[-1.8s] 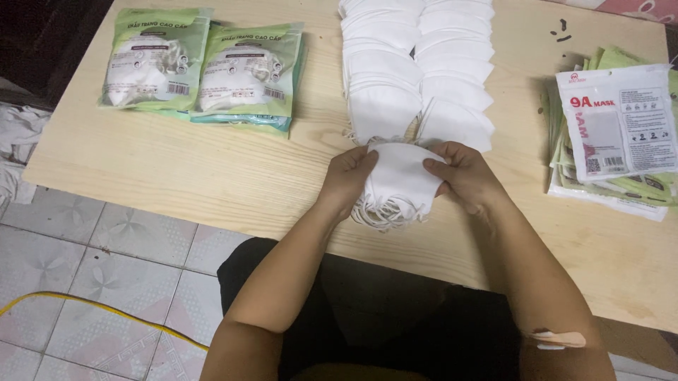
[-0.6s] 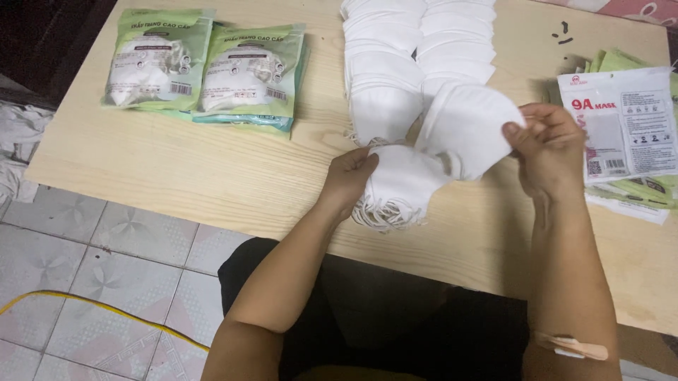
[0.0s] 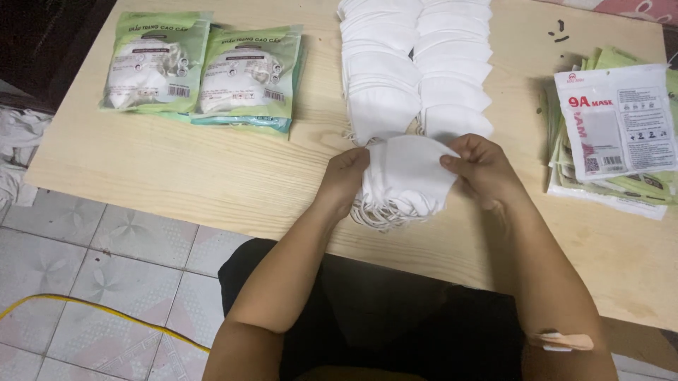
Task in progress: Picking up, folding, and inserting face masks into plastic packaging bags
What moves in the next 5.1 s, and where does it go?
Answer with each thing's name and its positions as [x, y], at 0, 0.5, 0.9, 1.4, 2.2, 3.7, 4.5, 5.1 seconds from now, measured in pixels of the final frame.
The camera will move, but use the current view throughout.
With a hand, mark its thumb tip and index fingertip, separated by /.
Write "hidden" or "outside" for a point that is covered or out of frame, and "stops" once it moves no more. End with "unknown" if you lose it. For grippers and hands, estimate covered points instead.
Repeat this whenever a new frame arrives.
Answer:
stack of white face masks: [394, 190] [391, 191] [400, 186] [401, 188] [402, 188] [391, 193] [398, 193] [439, 112]
bundle of white face masks: hidden hidden hidden hidden [451, 135] [441, 165] [365, 138] [380, 152]
white folded face mask: [415, 169] [433, 155] [407, 179] hidden hidden hidden hidden hidden
left hand: [370, 154]/[376, 154] [376, 161]/[378, 139] [385, 154]/[384, 152] [378, 160]/[380, 157] [380, 157]/[387, 152] [376, 161]/[390, 155] [321, 125]/[329, 125] [342, 137]/[347, 138]
right hand: [441, 156]/[446, 150] [459, 140]/[467, 134] [424, 164]/[428, 156] [455, 142]/[481, 109] [483, 124]/[484, 117] [465, 143]/[467, 131] [401, 188]/[413, 145] [446, 120]/[458, 88]

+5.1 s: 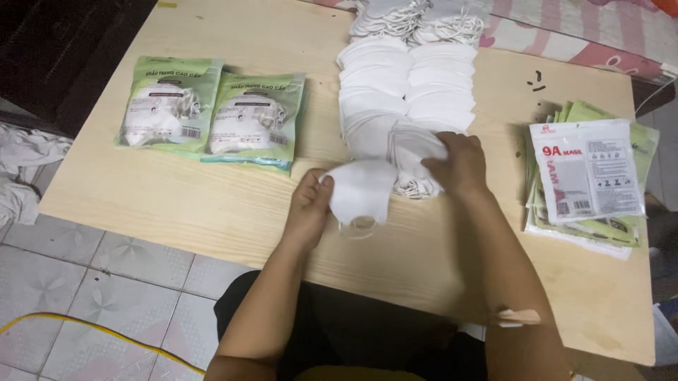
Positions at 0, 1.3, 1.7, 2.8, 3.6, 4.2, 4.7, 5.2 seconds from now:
stack of white face masks: [417, 157] [390, 150] stops
bundle of white face masks: [360, 193] [370, 222] [361, 218] [356, 215] [366, 217] [367, 219] [365, 217] [357, 214]
white folded face mask: hidden hidden hidden [398, 204] [369, 215] hidden hidden hidden
white folded face mask: hidden hidden hidden hidden hidden hidden [411, 160] [405, 225]
left hand: [326, 178]/[331, 179] [351, 192]/[364, 190] [351, 194]/[361, 189] [351, 192]/[357, 184] [356, 198]/[363, 189] [357, 200]/[360, 190] [355, 197]/[358, 187] [351, 192]/[357, 187]
right hand: [424, 164]/[436, 135] [379, 204]/[380, 202] [363, 201]/[367, 203] [412, 196]/[415, 192] [381, 205]/[385, 206] [402, 158]/[427, 123] [425, 155]/[433, 150] [422, 211]/[427, 197]

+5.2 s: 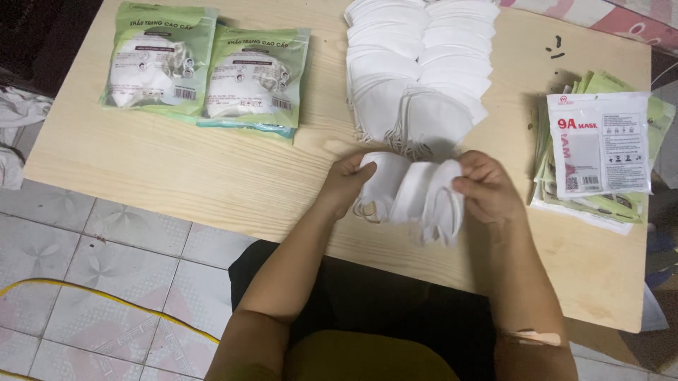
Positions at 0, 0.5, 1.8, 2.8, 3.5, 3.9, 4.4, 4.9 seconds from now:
bundle of white face masks: [382, 185] [396, 189] [394, 190] [381, 185] [395, 186] [382, 185] [396, 185] [397, 184]
white folded face mask: [432, 196] [403, 189] hidden hidden hidden hidden hidden hidden
white folded face mask: hidden hidden hidden [421, 181] [402, 185] [424, 180] [403, 184] hidden
right hand: [451, 182]/[457, 168] [415, 174]/[419, 164] [436, 127]/[458, 98] [438, 172]/[449, 154] [414, 173]/[419, 163] [440, 160]/[442, 156] [429, 144]/[432, 138] [439, 135]/[459, 112]

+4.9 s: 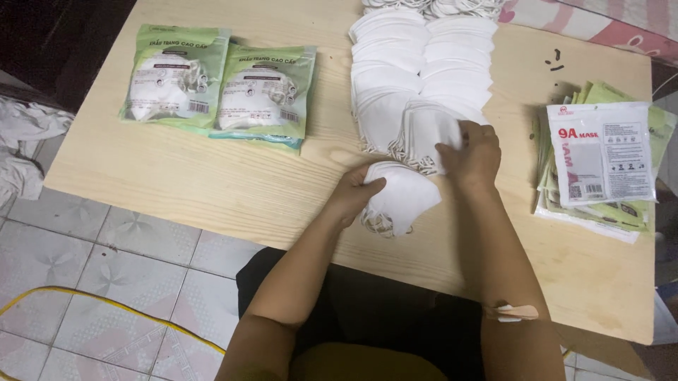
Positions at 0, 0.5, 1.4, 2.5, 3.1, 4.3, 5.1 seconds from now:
white folded face mask: [436, 132] [451, 138] hidden hidden hidden hidden hidden
right hand: [441, 149]/[460, 126] [484, 138]/[491, 135] [450, 141]/[458, 131] [420, 188]/[423, 185] [441, 143]/[464, 117] [464, 138]/[464, 136] [428, 197]/[420, 173]

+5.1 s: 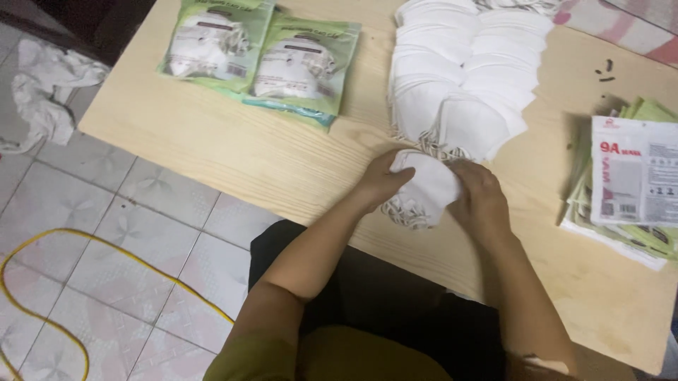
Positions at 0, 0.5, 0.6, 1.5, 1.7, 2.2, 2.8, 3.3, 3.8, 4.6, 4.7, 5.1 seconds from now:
bundle of white face masks: [423, 187] [433, 197] [435, 187] [442, 201] [440, 199] [436, 206] [413, 196] [410, 202] stops
left hand: [415, 167]/[412, 150] [410, 149]/[420, 155] [406, 149]/[422, 157] [417, 147]/[427, 167] [436, 181]/[437, 176] [432, 197]/[438, 177] [406, 145]/[412, 160] [408, 149]/[427, 170] [404, 156]/[419, 175] [407, 153]/[417, 172] stops
right hand: [455, 193]/[451, 166] [449, 216]/[450, 196] [436, 217]/[441, 196] [452, 196]/[456, 180] [462, 189]/[457, 178] [443, 211]/[447, 196] [400, 226]/[415, 201] [426, 213]/[427, 192] [427, 215]/[430, 194] [439, 204]/[440, 175] [443, 205]/[438, 185] [437, 206]/[437, 181]

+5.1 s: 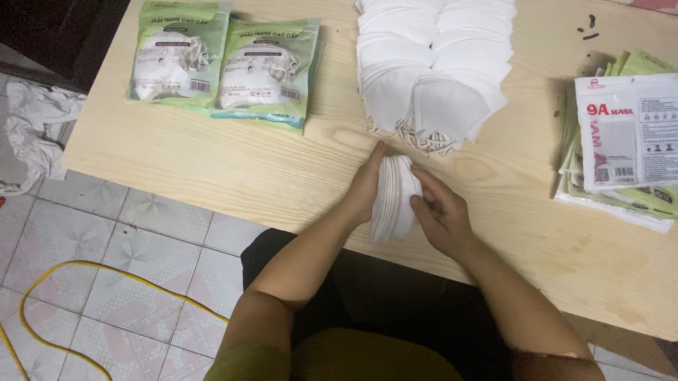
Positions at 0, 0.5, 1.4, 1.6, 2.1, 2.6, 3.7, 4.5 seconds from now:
bundle of white face masks: [395, 197] [395, 197] [396, 197] [396, 197] [396, 197] [396, 196] [422, 160] [363, 112]
left hand: [385, 143]/[401, 160] [386, 139]/[394, 157] [384, 142]/[395, 156] [385, 142]/[395, 158] [387, 140]/[393, 157] [385, 141]/[395, 157] [410, 183]/[406, 171] [377, 152]/[368, 117]
right hand: [417, 197]/[413, 171] [414, 200]/[414, 174] [401, 207]/[407, 179] [406, 204]/[410, 176] [397, 208]/[405, 176] [395, 210]/[402, 177] [437, 186]/[454, 150] [568, 174]/[582, 164]

